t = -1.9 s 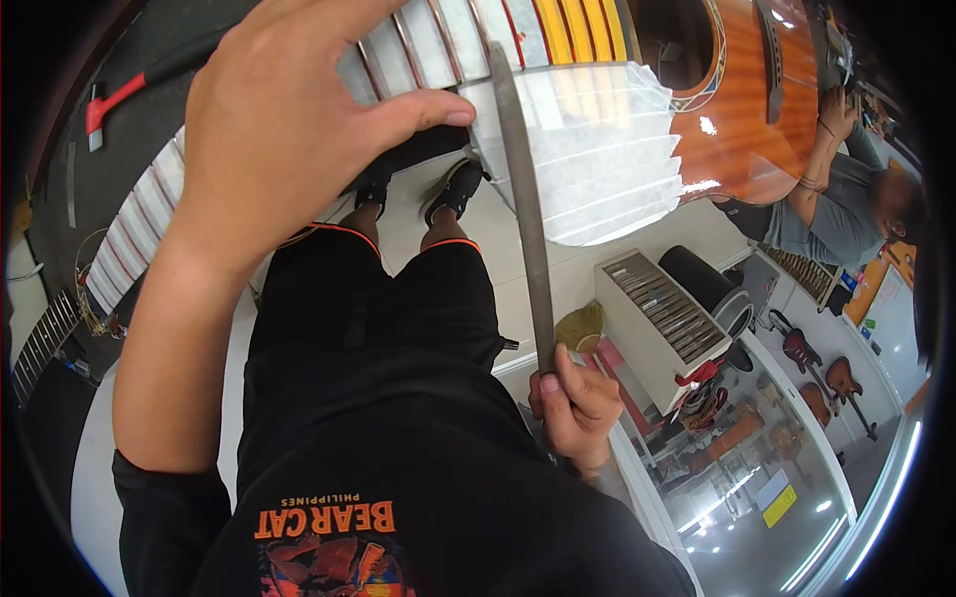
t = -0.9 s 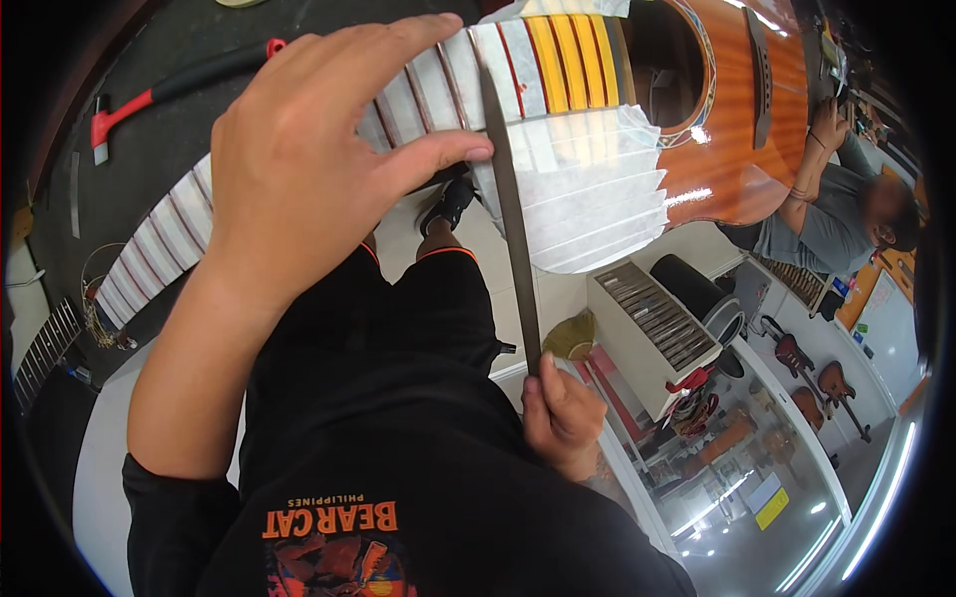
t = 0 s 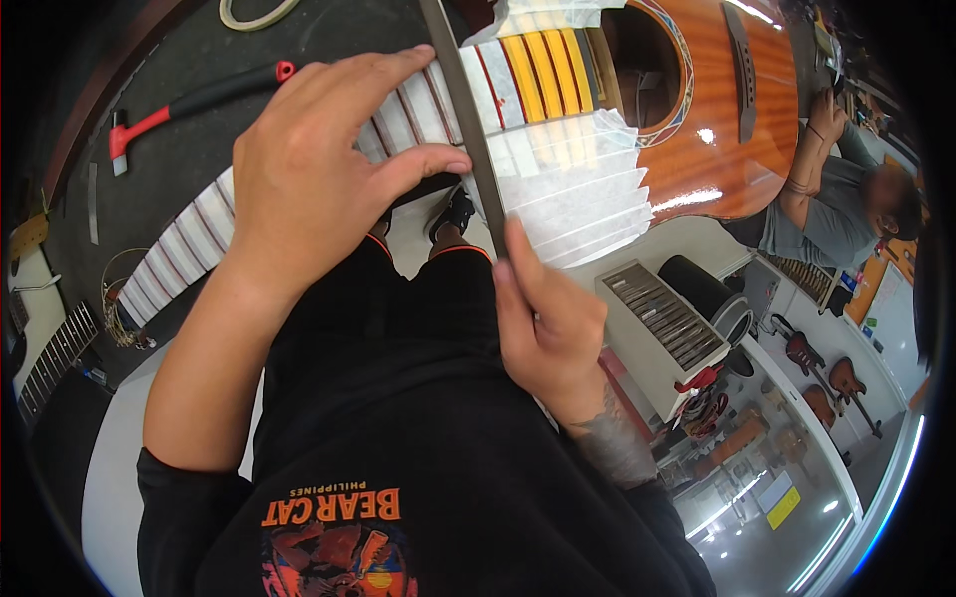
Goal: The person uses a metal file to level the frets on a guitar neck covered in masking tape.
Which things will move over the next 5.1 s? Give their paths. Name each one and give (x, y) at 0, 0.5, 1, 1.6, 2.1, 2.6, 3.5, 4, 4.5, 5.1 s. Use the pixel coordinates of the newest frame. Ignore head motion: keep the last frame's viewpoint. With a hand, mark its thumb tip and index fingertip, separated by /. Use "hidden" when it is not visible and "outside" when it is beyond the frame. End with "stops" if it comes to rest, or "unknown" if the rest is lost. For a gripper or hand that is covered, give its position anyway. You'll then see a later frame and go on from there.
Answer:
long metal file: (469, 122) (536, 204) (531, 227) (504, 88) (525, 165) (537, 210) (547, 202) (550, 197) (563, 149) (546, 223)
left hand: (440, 161)/(421, 61) (450, 164)/(430, 56) (458, 123)/(437, 38) (482, 124)/(456, 46) (484, 133)/(465, 53) (485, 144)/(472, 53) (477, 141)/(468, 53) (497, 141)/(461, 53) (496, 140)/(462, 53) (477, 140)/(470, 54)
right hand: (498, 283)/(506, 228) (534, 357)/(549, 330) (555, 349)/(563, 324) (531, 252)/(537, 203) (546, 318)/(554, 286) (555, 350)/(561, 324) (556, 349)/(558, 321) (561, 345)/(563, 318) (574, 295)/(580, 256) (562, 357)/(565, 336)

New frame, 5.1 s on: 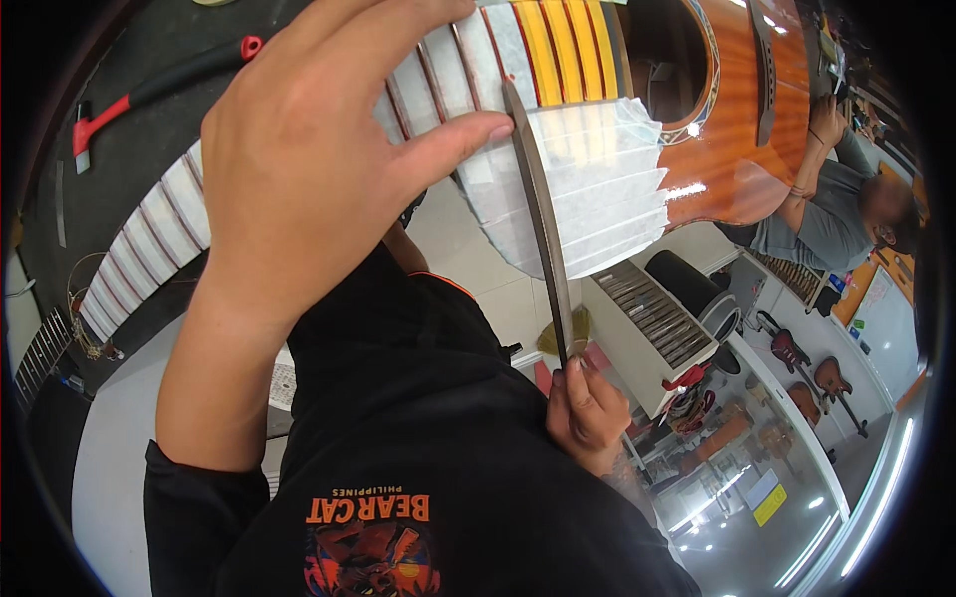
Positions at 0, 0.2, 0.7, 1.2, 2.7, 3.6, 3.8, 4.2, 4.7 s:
long metal file: (545, 221) (522, 121) (529, 180) (515, 210) (500, 210) (494, 171) (491, 164) (513, 228) (518, 206)
left hand: (476, 123)/(473, 15) (477, 119)/(470, 10) (460, 121)/(457, 19) (461, 124)/(453, 17) (462, 132)/(450, 23) (456, 121)/(445, 17) (461, 124)/(451, 22) unknown
right hand: (558, 368)/(564, 348) (542, 304)/(550, 259) (551, 355)/(560, 327) (546, 371)/(555, 342) (543, 381)/(553, 355) (542, 355)/(556, 322) (541, 360)/(551, 321) (550, 378)/(559, 349) (549, 381)/(561, 343)

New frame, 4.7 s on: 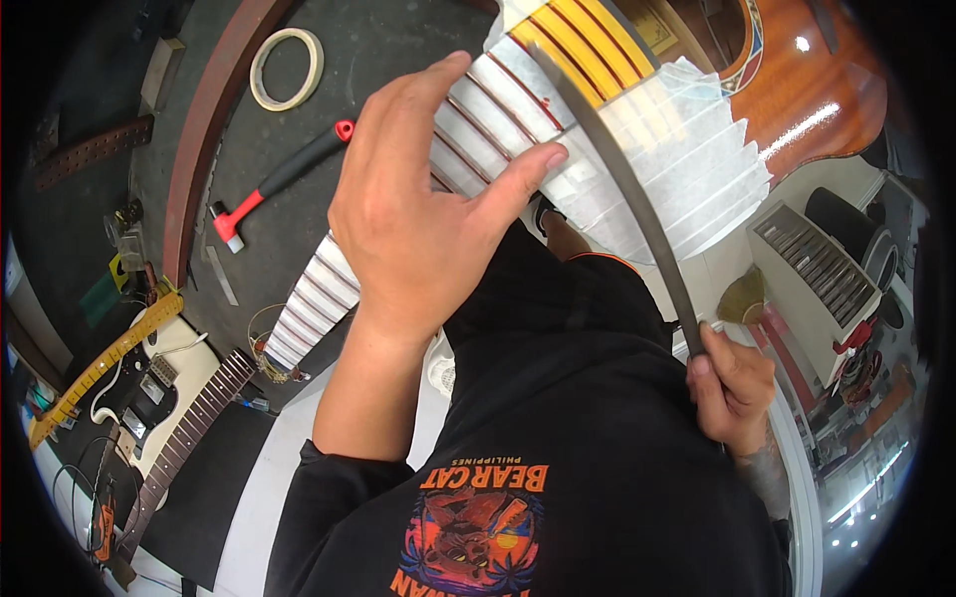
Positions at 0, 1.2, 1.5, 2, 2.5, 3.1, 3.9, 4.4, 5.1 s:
long metal file: (633, 191) (617, 239) (527, 127) (521, 121) (518, 136) (541, 191) (668, 184) (628, 219) (558, 130)
left hand: (541, 151)/(466, 65) (542, 179)/(461, 72) unknown
right hand: (692, 360)/(695, 322) (684, 368)/(683, 331) (630, 303)/(621, 233) (629, 300)/(617, 227) (634, 327)/(626, 247) (653, 355)/(651, 290) (711, 365)/(713, 314) (679, 370)/(681, 336) (640, 273)/(625, 210)

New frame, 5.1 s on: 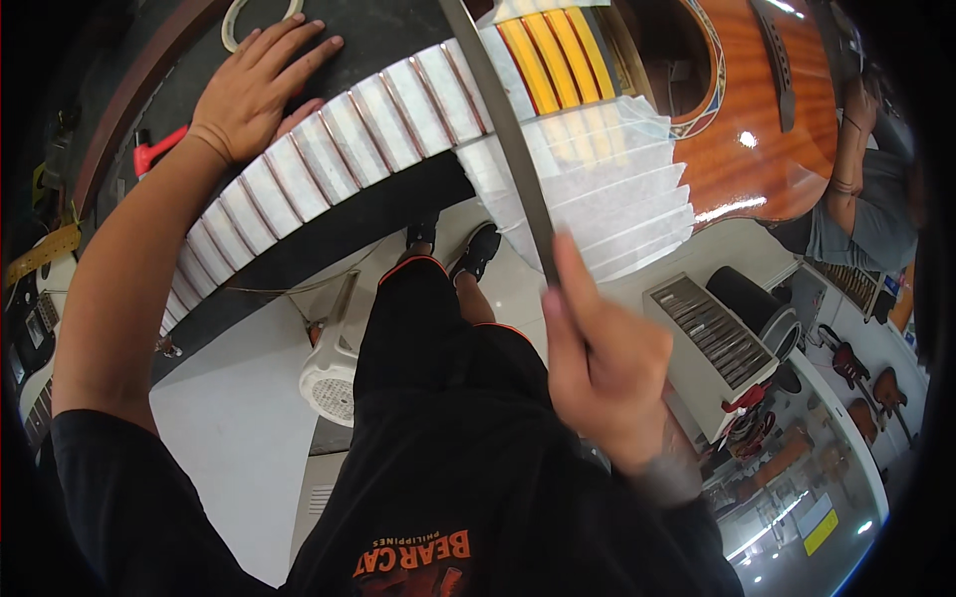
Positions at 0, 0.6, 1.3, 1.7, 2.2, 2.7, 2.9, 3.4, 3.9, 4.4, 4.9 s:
long metal file: (511, 137) (512, 118) (521, 136) (529, 149) (557, 219) (559, 236) (536, 156) (583, 246) (548, 246) (566, 250) (552, 211)
right hand: (555, 297)/(557, 227) (555, 290)/(559, 208) (563, 299)/(566, 227) (563, 319)/(574, 251) (582, 385)/(595, 347) (583, 394)/(594, 358) (574, 330)/(582, 270) (594, 401)/(607, 368) (585, 403)/(594, 368) (588, 406)/(596, 377) (577, 391)/(586, 355)

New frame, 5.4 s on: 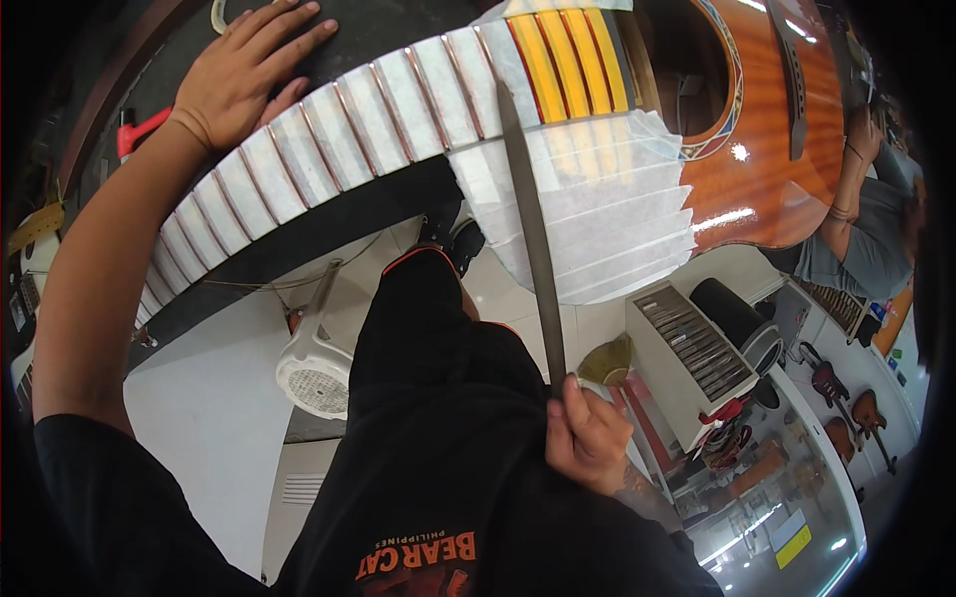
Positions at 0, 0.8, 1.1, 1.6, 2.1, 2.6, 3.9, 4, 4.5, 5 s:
long metal file: (535, 236) (498, 108) (603, 182) (539, 233) (521, 181) (538, 222) (576, 235) (579, 236) (564, 243) (538, 176)
right hand: (548, 392)/(558, 362) (531, 282)/(538, 202) (594, 371)/(613, 327) (546, 404)/(559, 374) (534, 360)/(549, 316) (539, 393)/(551, 361) (596, 405)/(608, 381) (596, 405)/(607, 381) (587, 404)/(592, 382) (574, 363)/(576, 323)

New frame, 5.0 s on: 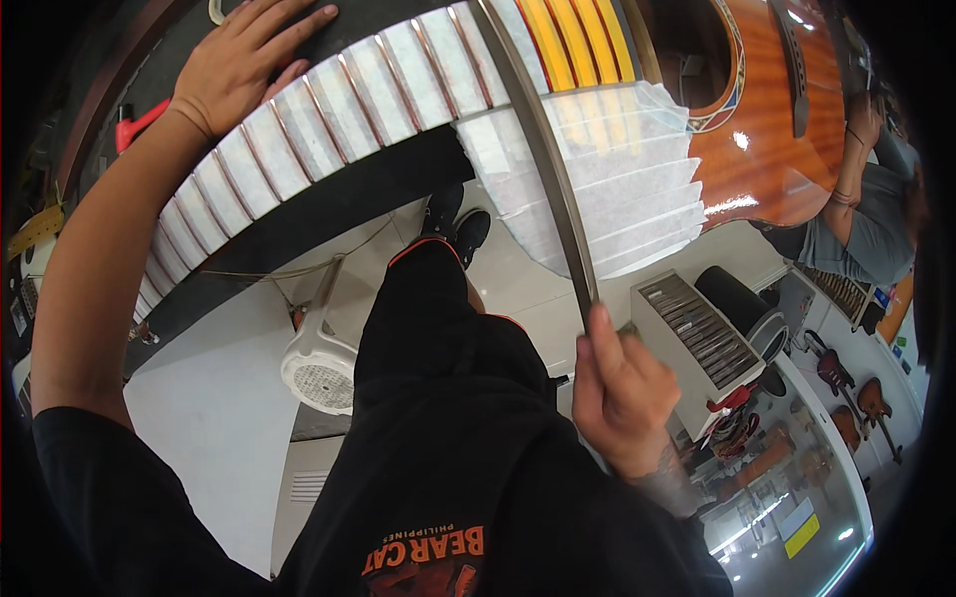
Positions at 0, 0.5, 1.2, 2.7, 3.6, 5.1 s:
long metal file: (545, 155) (538, 133) (562, 198) (552, 226) (565, 229) (536, 143)
left hand: (286, 52)/(329, 5) (287, 55)/(328, 6) (291, 51)/(333, 3) (272, 31)/outside (501, 141)/(448, 7) (509, 132)/(441, 1)
right hand: (587, 346)/(589, 302) (578, 332)/(579, 284) (587, 360)/(592, 327) (585, 387)/(593, 362) (587, 399)/(597, 377) (569, 325)/(573, 280)

